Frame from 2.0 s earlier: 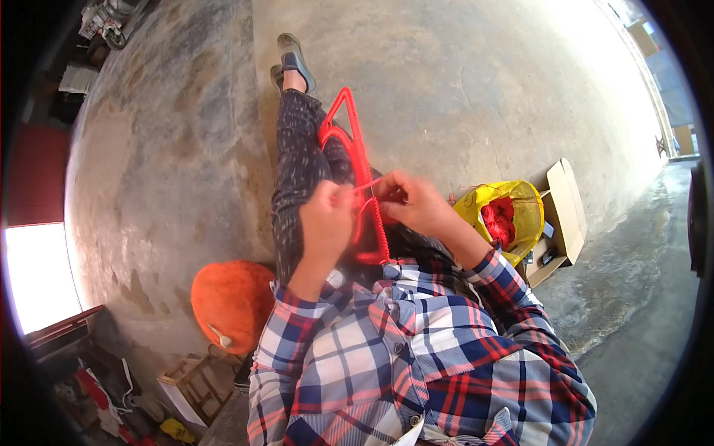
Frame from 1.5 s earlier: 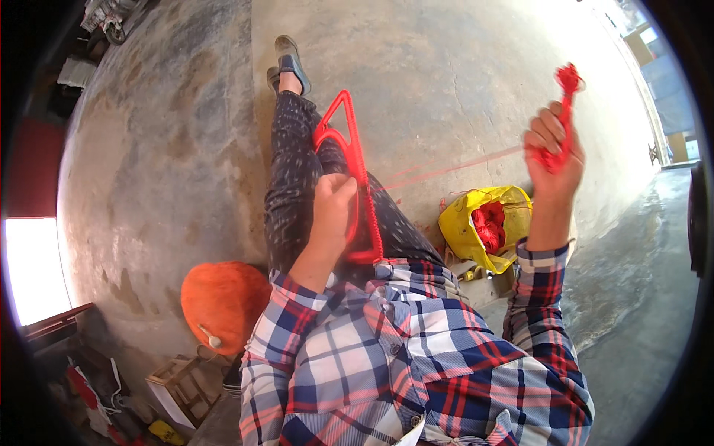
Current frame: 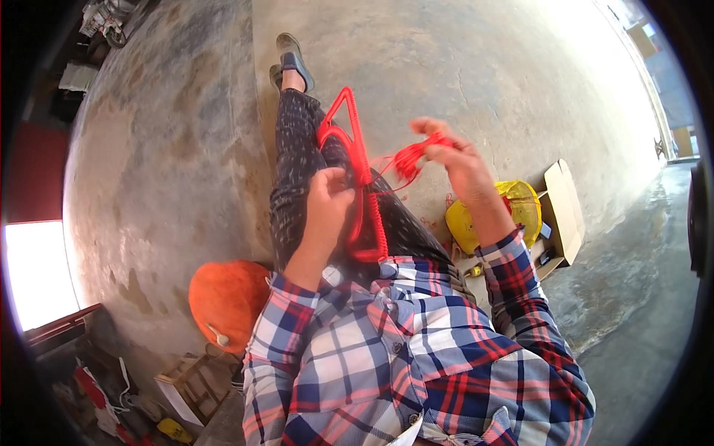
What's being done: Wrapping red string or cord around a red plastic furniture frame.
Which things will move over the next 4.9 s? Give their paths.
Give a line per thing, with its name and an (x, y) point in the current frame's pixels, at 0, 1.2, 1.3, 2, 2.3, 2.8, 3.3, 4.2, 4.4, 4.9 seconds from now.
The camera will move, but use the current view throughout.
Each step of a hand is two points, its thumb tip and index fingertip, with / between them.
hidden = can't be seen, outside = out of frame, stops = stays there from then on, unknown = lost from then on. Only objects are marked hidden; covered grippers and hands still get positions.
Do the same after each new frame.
bundle of red cord: (417, 154) (464, 208) (430, 221) (376, 201) (374, 196) (516, 139) (517, 184) (377, 192) (445, 157) (451, 168)
left hand: (348, 190)/(348, 176) (369, 187)/(363, 165) (369, 187)/(365, 177) (351, 197)/(347, 201) (356, 174)/(354, 179) (360, 186)/(361, 176) (362, 182)/(363, 176) (356, 203)/(354, 197) (349, 188)/(349, 174) (368, 195)/(377, 176)
right hand: (432, 149)/(424, 144) (466, 219)/(441, 194) (437, 226)/(417, 210) (371, 210)/(371, 200) (370, 191)/(369, 177) (526, 120)/(514, 129) (527, 168)/(516, 171) (386, 197)/(379, 191) (475, 145)/(466, 147) (448, 160)/(447, 149)

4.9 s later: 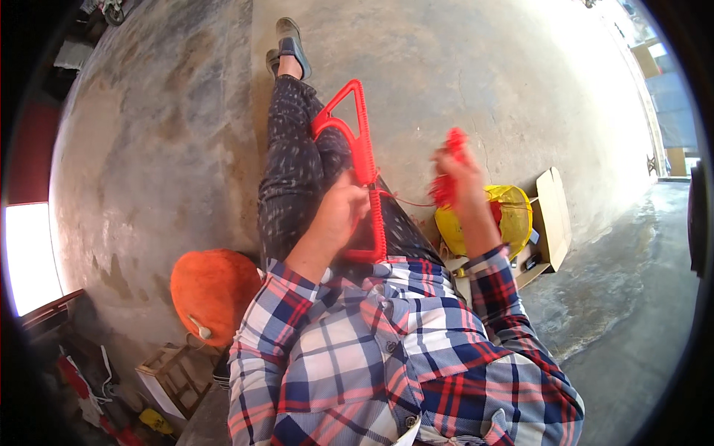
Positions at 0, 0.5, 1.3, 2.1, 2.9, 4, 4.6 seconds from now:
bundle of red cord: (450, 168) (519, 189) (382, 202) (517, 144) (459, 189) (357, 212) (362, 203)
left hand: (364, 190)/(373, 172) (364, 187)/(373, 174) (344, 191)/(340, 204) (349, 188)/(344, 168) (357, 186)/(365, 176) (340, 213)/(344, 208) (352, 205)/(353, 198)
right hand: (447, 160)/(446, 149) (517, 171)/(520, 165) (381, 207)/(373, 191) (516, 135)/(508, 133) (450, 184)/(456, 193) (376, 194)/(369, 191) (378, 203)/(370, 194)

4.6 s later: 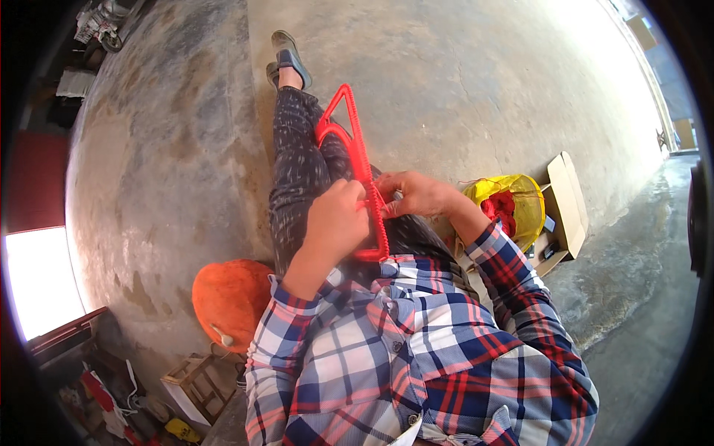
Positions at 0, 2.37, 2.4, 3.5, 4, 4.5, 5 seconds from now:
bundle of red cord: (368, 205) (351, 181) (357, 180) (485, 168) (393, 184) (430, 181) (495, 210)
left hand: (359, 208)/(358, 201) (355, 178)/(353, 189) (358, 177)/(357, 186) (364, 184)/(370, 179) (372, 185)/(376, 188) stops
right hand: (384, 204)/(376, 196) (384, 186)/(373, 165) (383, 187)/(373, 167) (479, 141)/(481, 150) (372, 183)/(372, 198) (410, 173)/(415, 180) (483, 209)/(496, 213)

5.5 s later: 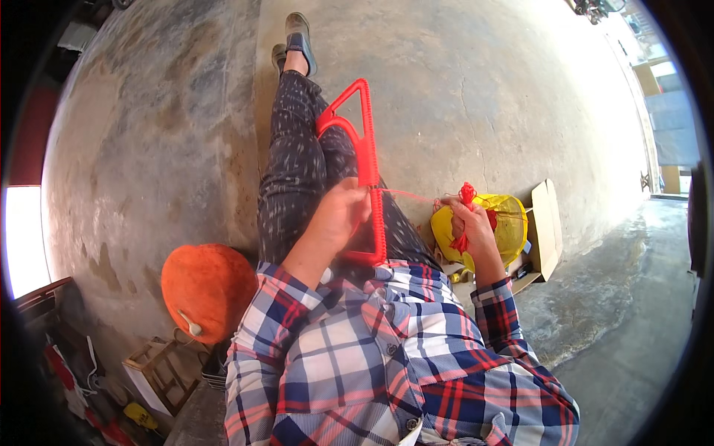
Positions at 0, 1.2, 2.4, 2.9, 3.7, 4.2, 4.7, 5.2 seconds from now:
red plastic hanger-shaped frame: (367, 171) (366, 174) (374, 157) (362, 169) (363, 170) (363, 169) stops
bundle of red cord: (464, 214) (408, 204) (382, 208) (361, 208) (421, 189) (447, 202) (382, 203) (378, 200)
left hand: (366, 188)/(371, 182) (361, 190)/(360, 188) (364, 183)/(367, 168) (357, 210)/(361, 202) (371, 186)/(372, 172) (364, 189)/(361, 165) (354, 191)/(350, 194) (347, 189)/(341, 190)
right hand: (453, 204)/(451, 207) (389, 198)/(381, 196) (407, 203)/(394, 222) (373, 215)/(366, 212) (423, 168)/(417, 157) (439, 198)/(433, 187) (381, 215)/(376, 199) (373, 200)/(372, 181)

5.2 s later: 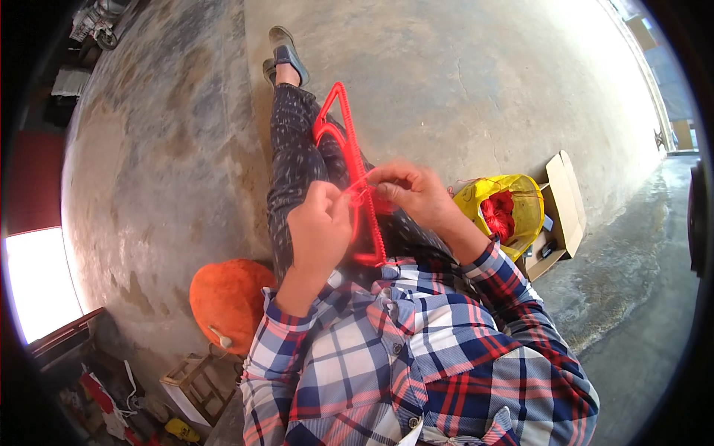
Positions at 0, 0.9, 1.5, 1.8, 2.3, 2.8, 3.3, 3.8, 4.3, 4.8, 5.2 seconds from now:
red plastic hanger-shaped frame: (355, 169) (362, 171) (357, 161) (344, 155) (344, 155) (365, 170) (359, 172) (360, 170) (364, 171) (355, 169) (355, 169)
bundle of red cord: (379, 201) (404, 188) (437, 176) (364, 188) (357, 228) (368, 202) (547, 153) (417, 176) (502, 216) (459, 148) (432, 190)
left hand: (346, 194)/(341, 196) (369, 190)/(368, 173) (367, 191)/(358, 173) (343, 189)/(359, 183) (340, 223)/(344, 220) (359, 210)/(354, 204) (364, 195)/(367, 171) (365, 190)/(367, 171) (367, 188)/(366, 175) (380, 192)/(379, 156) (413, 180)/(422, 171)
right hand: (374, 201)/(370, 183) (385, 178)/(379, 178) (431, 164)/(412, 151) (414, 208)/(368, 193) (387, 203)/(381, 199) (385, 215)/(381, 205) (548, 130)/(545, 131) (409, 176)/(399, 160) (499, 179)/(493, 162) (458, 151)/(440, 147) (474, 181)/(446, 170)

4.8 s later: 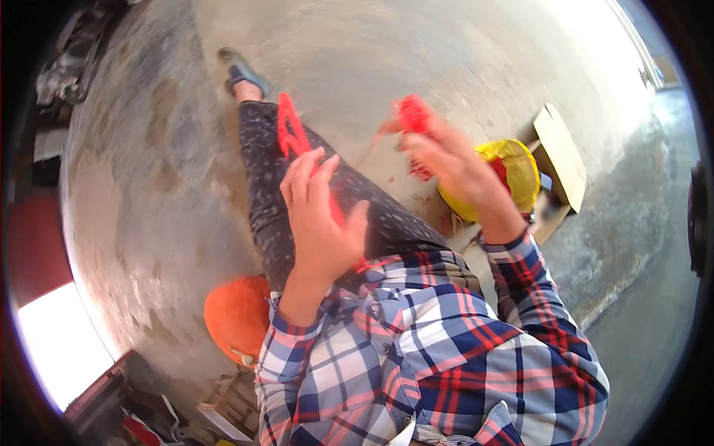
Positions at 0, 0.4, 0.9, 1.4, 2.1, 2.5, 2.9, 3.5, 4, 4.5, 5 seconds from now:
bundle of red cord: (416, 134) (396, 185) (346, 210) (291, 209) (264, 251) (248, 300) (262, 320) (314, 269) (320, 276) (404, 227) (450, 199)
red-handled scissors: hidden hidden hidden hidden hidden (412, 186) (357, 243) (338, 235) (354, 153) (425, 221) hidden
left hand: (345, 197)/(333, 162) (373, 179)/(381, 168) (303, 180)/(334, 173) (300, 207)/(291, 192) (254, 235)/(271, 246) (235, 308)/(253, 317) (268, 327)/(269, 328) (316, 268)/(313, 265) (336, 270)/(337, 255) (400, 230)/(403, 208) (452, 201)/(453, 193)
right hand: (414, 138)/(397, 136) (443, 163)/(413, 157) (435, 220)/(446, 209) (437, 218)/(446, 210) (418, 231)/(416, 230) (404, 190)/(398, 195) (358, 243)/(369, 274) (340, 259)/(338, 228) (351, 160)/(357, 186) (419, 223)/(424, 229) (400, 223)/(405, 229)

